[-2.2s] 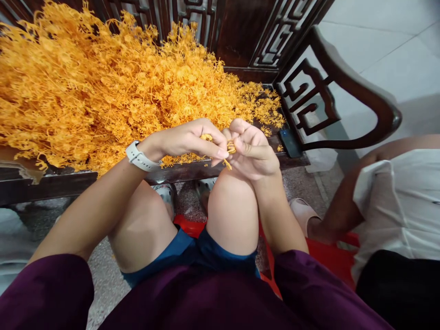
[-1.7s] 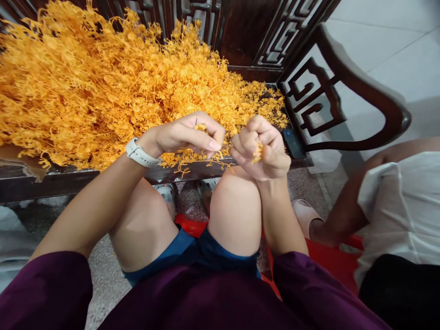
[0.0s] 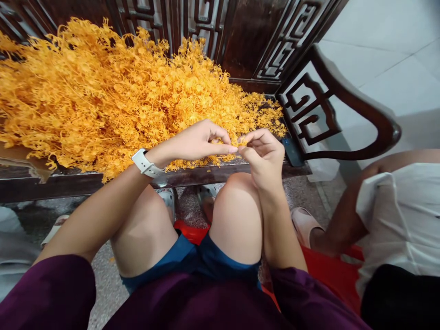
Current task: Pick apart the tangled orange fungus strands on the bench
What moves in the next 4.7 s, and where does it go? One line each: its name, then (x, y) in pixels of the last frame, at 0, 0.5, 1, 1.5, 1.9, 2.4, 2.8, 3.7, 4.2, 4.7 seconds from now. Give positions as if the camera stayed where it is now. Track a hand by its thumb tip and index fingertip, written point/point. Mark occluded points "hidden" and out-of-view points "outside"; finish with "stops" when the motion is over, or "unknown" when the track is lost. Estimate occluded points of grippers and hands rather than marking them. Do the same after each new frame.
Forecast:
thin branching orange stem: (225, 147) (224, 152) (223, 169) (219, 172) (208, 176) (192, 133) (191, 145) (221, 140) (284, 201) (263, 193)
small orange fungus tuft: hidden (235, 146) (243, 154) (243, 162) (269, 146) (269, 193) hidden hidden hidden hidden
left hand: (236, 153)/(227, 156) (225, 157)/(212, 158) (236, 170)/(223, 173) (240, 178)/(216, 177) (238, 182)/(209, 180) (217, 101)/(213, 114) (182, 70)/(194, 83) (159, 41)/(210, 88) (209, 64)/(226, 112) (190, 76)/(188, 92)
right hand: (237, 145)/(242, 142) (224, 154)/(230, 151) (243, 154)/(240, 156) (245, 162)/(243, 165) (268, 150)/(260, 153) (286, 201)/(269, 189) (271, 121)/(263, 124) (253, 128)/(253, 135) (294, 183)/(283, 188) (266, 174)/(265, 175)

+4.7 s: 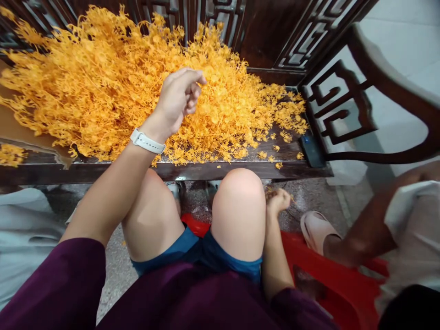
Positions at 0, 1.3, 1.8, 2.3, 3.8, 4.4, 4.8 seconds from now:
tangled orange fungus sprig: hidden hidden (214, 83) (206, 56) (214, 83) (224, 112) (222, 100)
left hand: (206, 65)/(203, 84) (225, 120)/(214, 119) (220, 89)/(210, 100) (214, 67)/(213, 69) (224, 78)/(229, 97) (232, 115)/(222, 122) (221, 72)/(215, 96)
right hand: (282, 174)/(280, 175) (237, 88)/(238, 97) (229, 93)/(226, 85) (209, 100)/(211, 88) (220, 112)/(227, 135) (248, 78)/(242, 87) (236, 91)/(242, 89)

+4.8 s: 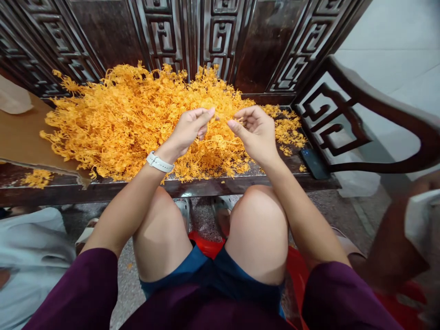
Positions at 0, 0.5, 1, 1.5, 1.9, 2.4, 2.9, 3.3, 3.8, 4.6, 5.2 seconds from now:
tangled orange fungus sprig: (219, 126) (218, 128) (217, 126) (211, 121) (200, 122) (208, 125) (215, 131) (217, 142) (214, 149) (211, 138) (220, 148)
left hand: (217, 106)/(213, 123) (211, 113)/(208, 127) (209, 106)/(208, 120) (198, 100)/(201, 111) (172, 80)/(175, 105) (202, 99)/(193, 121) (214, 109)/(200, 128) (226, 128)/(210, 139) (216, 132)/(217, 141) (211, 120)/(199, 131) (231, 115)/(217, 128)
right hand: (229, 121)/(235, 118) (229, 125)/(236, 129) (227, 133)/(235, 132) (219, 139)/(226, 148) (226, 127)/(227, 118) (228, 131)/(232, 132) (265, 104)/(251, 119) (232, 123)/(236, 127) (218, 155)/(226, 154) (269, 104)/(253, 118) (228, 132)/(232, 130)

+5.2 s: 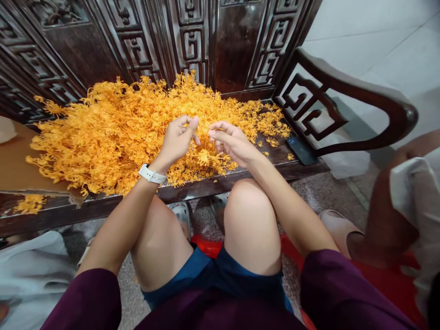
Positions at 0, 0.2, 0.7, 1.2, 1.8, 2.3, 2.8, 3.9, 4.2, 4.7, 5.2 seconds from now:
tangled orange fungus sprig: (202, 148) (204, 155) (192, 159) (196, 158) (198, 169) (179, 147) (184, 157) (207, 169) (198, 160) (193, 151) (214, 162)
left hand: (205, 116)/(197, 130) (211, 122)/(203, 135) (213, 124)/(206, 134) (210, 122)/(201, 130) (213, 133)/(202, 135) (174, 104)/(179, 98) (187, 109)/(191, 112) (206, 128)/(200, 132) (194, 118)/(190, 124) (197, 116)/(195, 120) (217, 138)/(206, 133)
right hand: (205, 132)/(211, 130) (206, 126)/(211, 132) (207, 130)/(212, 137) (206, 133)/(209, 137) (215, 134)/(219, 139) (216, 127)/(214, 126) (227, 109)/(221, 122) (211, 133)/(213, 138) (220, 137)/(221, 140) (248, 99)/(235, 114) (209, 128)/(217, 133)

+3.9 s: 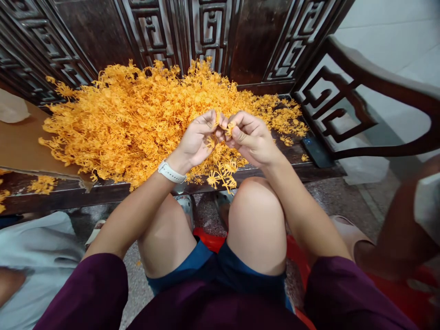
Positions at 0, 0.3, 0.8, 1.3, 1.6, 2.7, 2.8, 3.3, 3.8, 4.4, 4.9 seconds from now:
tangled orange fungus sprig: (221, 165) (212, 154) (206, 145) (229, 158) (221, 158) (233, 157) (236, 159) (225, 151) (209, 136) (200, 124) (193, 120)
left hand: (223, 120)/(218, 124) (211, 109)/(207, 114) (214, 106)/(211, 111) (235, 132)/(223, 126) (232, 122)/(221, 121) (228, 114)/(221, 128) (227, 115)/(221, 128) (190, 92)/(198, 105) (189, 87)/(201, 102) (175, 82)/(190, 99) (160, 80)/(179, 100)
right hand: (232, 126)/(231, 131) (243, 130)/(241, 134) (273, 90)/(255, 107) (228, 120)/(234, 127) (234, 120)/(237, 124) (230, 124)/(233, 128) (232, 125)/(234, 129) (246, 122)/(248, 122) (265, 105)/(259, 113) (245, 120)/(246, 116) (222, 121)/(225, 122)

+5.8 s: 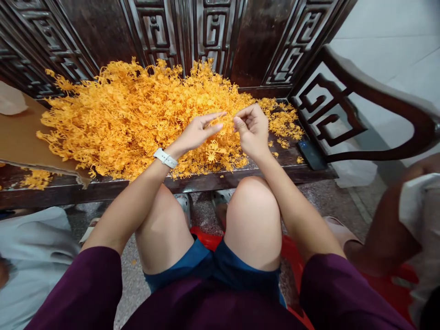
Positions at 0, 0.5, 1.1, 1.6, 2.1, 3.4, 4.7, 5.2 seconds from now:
tangled orange fungus sprig: (220, 128) (218, 134) (222, 135) (218, 135) (221, 140) (222, 150) (214, 145) (223, 144)
left hand: (227, 123)/(228, 117) (220, 120)/(208, 131) (215, 97)/(220, 118) (219, 106)/(228, 106) (224, 106)/(226, 111) (234, 109)/(229, 119) (226, 109)/(225, 112) (227, 112)/(226, 120)
right hand: (231, 112)/(239, 118) (235, 115)/(244, 114) (240, 119)/(243, 122) (224, 127)/(226, 141) (231, 118)/(229, 133) (229, 118)/(238, 135) (254, 114)/(241, 129) (225, 132)/(229, 136)

